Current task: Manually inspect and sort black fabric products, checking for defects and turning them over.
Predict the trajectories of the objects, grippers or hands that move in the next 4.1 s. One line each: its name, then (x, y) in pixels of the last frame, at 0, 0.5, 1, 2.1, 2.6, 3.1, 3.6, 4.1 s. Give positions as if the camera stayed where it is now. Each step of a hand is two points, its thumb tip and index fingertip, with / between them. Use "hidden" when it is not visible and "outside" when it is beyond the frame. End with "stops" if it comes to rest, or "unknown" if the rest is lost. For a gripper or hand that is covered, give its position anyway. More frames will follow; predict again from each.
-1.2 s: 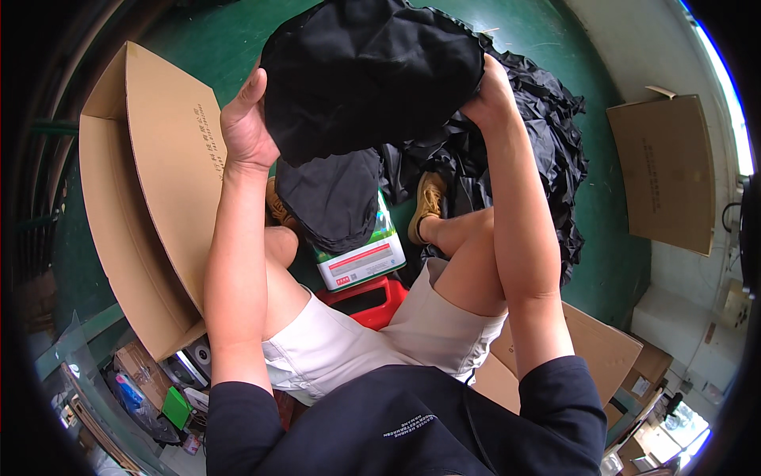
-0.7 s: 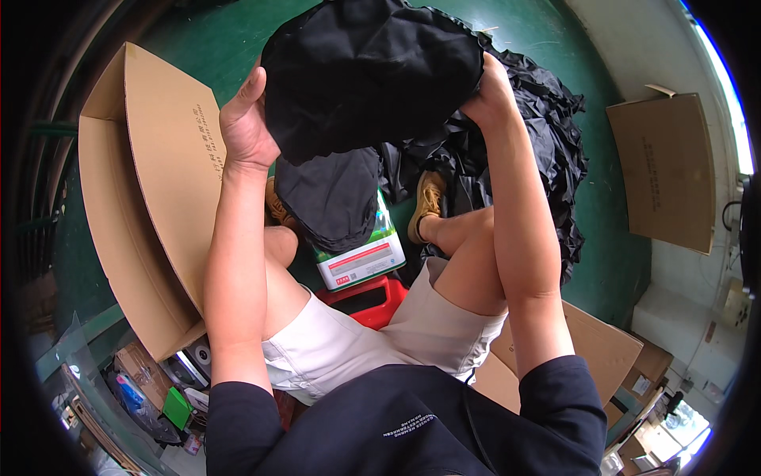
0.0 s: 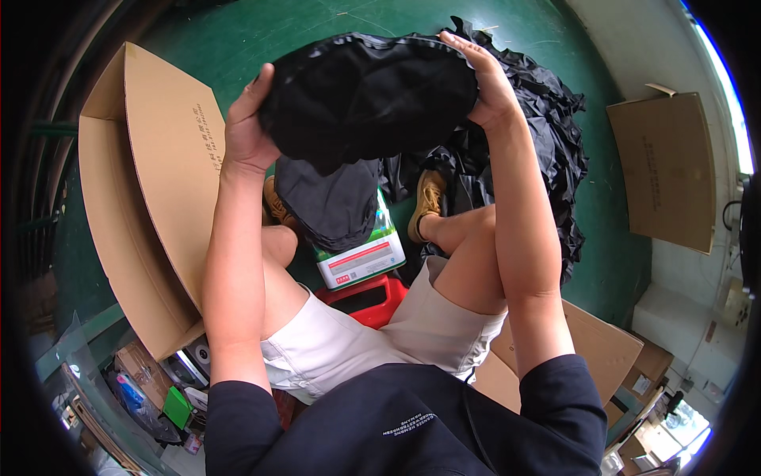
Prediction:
oval black fabric cover: (366, 98) (301, 95) (303, 93) (328, 91) (308, 67) (325, 170) (325, 163) (317, 159)
left hand: (260, 68)/(303, 58) (225, 76)/(257, 53) (231, 76)/(259, 60) (279, 79)/(287, 82) (247, 62)/(251, 59) (295, 184)/(296, 194) (313, 189)/(291, 187) (348, 190)/(331, 175)
right hand: (452, 39)/(426, 37) (403, 48)/(388, 18) (347, 53)/(343, 55) (336, 55)/(335, 56) (341, 44)/(338, 41) (352, 188)/(364, 187) (350, 213)/(353, 212) (508, 327)/(510, 325)

